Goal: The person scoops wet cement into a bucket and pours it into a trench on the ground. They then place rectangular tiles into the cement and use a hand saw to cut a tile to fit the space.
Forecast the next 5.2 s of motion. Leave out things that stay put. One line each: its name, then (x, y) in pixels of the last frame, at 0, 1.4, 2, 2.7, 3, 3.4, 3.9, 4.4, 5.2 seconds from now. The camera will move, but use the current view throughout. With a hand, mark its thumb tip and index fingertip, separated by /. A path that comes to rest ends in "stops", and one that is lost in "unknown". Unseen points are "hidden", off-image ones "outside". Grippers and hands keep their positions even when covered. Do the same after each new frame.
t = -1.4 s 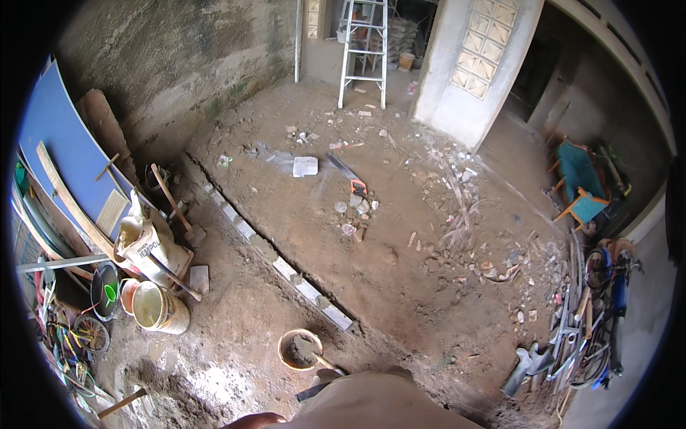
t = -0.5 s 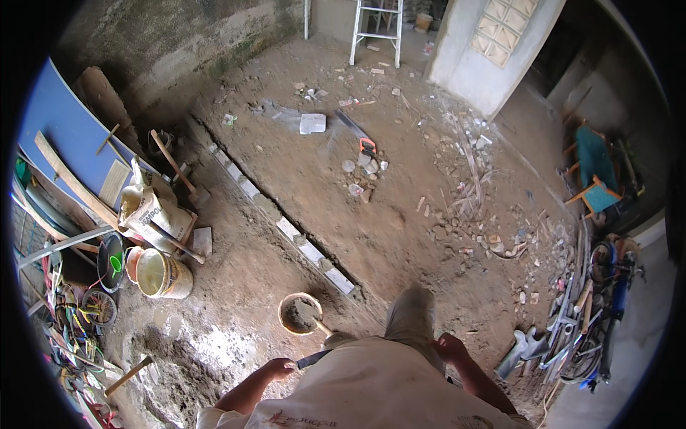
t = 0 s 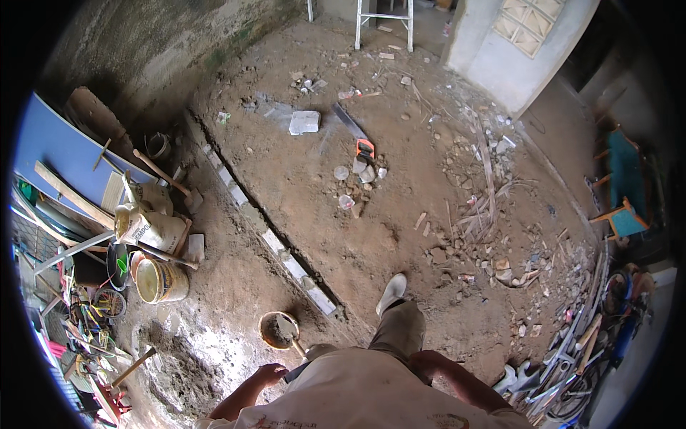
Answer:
white concrete block: (304, 122) (304, 122) (304, 122) (316, 126) (311, 128) (320, 135) (326, 136) (320, 123) (308, 127)
hand saw with orange handle: (355, 131) (355, 131) (355, 131) (355, 131) (355, 131) (355, 131) (356, 130) (355, 129) (331, 122)
left hand: (287, 373)/(284, 370) (324, 239)/(326, 246) (310, 145)/(302, 132) (320, 143)/(313, 148) (309, 133)/(295, 130) (316, 136)/(298, 137) (315, 128)/(308, 131) (316, 126)/(311, 117) (318, 134)/(297, 131)
right hand: (411, 372)/(411, 370) (407, 204)/(406, 206) (393, 165)/(393, 167) (365, 173)/(368, 166) (361, 176)/(364, 170) (369, 171)/(370, 166) (372, 167)/(371, 159) (370, 160)/(370, 157) (356, 142)/(358, 141)

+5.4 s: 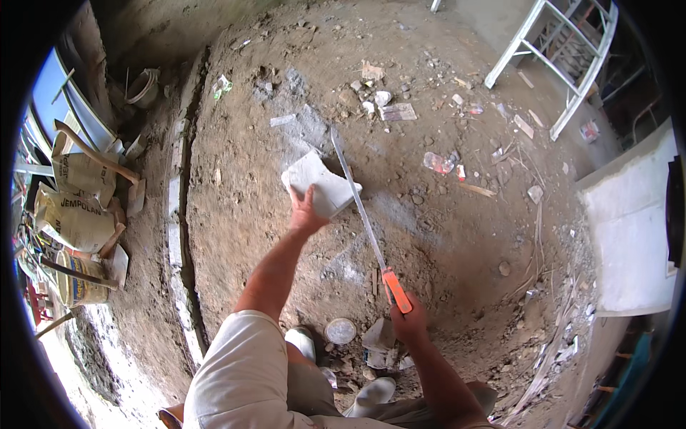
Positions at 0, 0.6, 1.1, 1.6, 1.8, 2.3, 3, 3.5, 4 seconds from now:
white concrete block: (320, 183) (302, 174) stops
hand saw with orange handle: (368, 225) (335, 202) (332, 193) (334, 210) (327, 190) (328, 186) (346, 223) (348, 225) (351, 232)
left hand: (331, 223)/(311, 184) (302, 208)/(294, 171) (305, 212)/(310, 176) (305, 212)/(309, 176) (302, 213)/(307, 177) stops
right hand: (395, 305)/(401, 305) (365, 284)/(370, 283) (362, 281)/(366, 278) (362, 293)/(366, 289) (351, 270)/(357, 262) (347, 274)/(353, 259) (354, 308)/(361, 292) (358, 313)/(365, 295) (366, 322)/(371, 312)

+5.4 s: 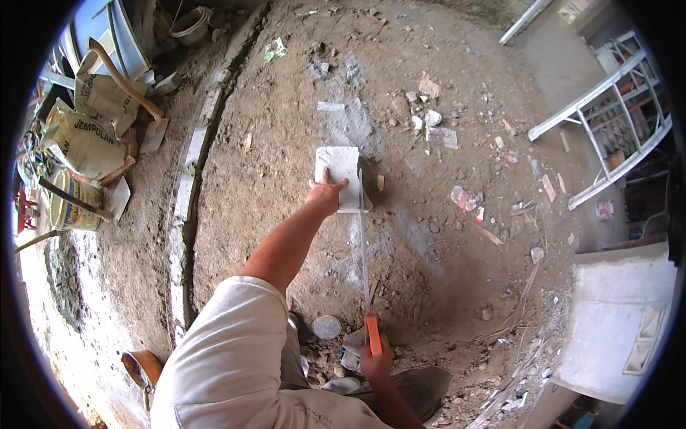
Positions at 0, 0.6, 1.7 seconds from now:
hand saw with orange handle: (364, 257) (364, 242) (358, 220)
right hand: (367, 335)/(372, 320) (369, 318)/(372, 305) (360, 309)/(364, 297)

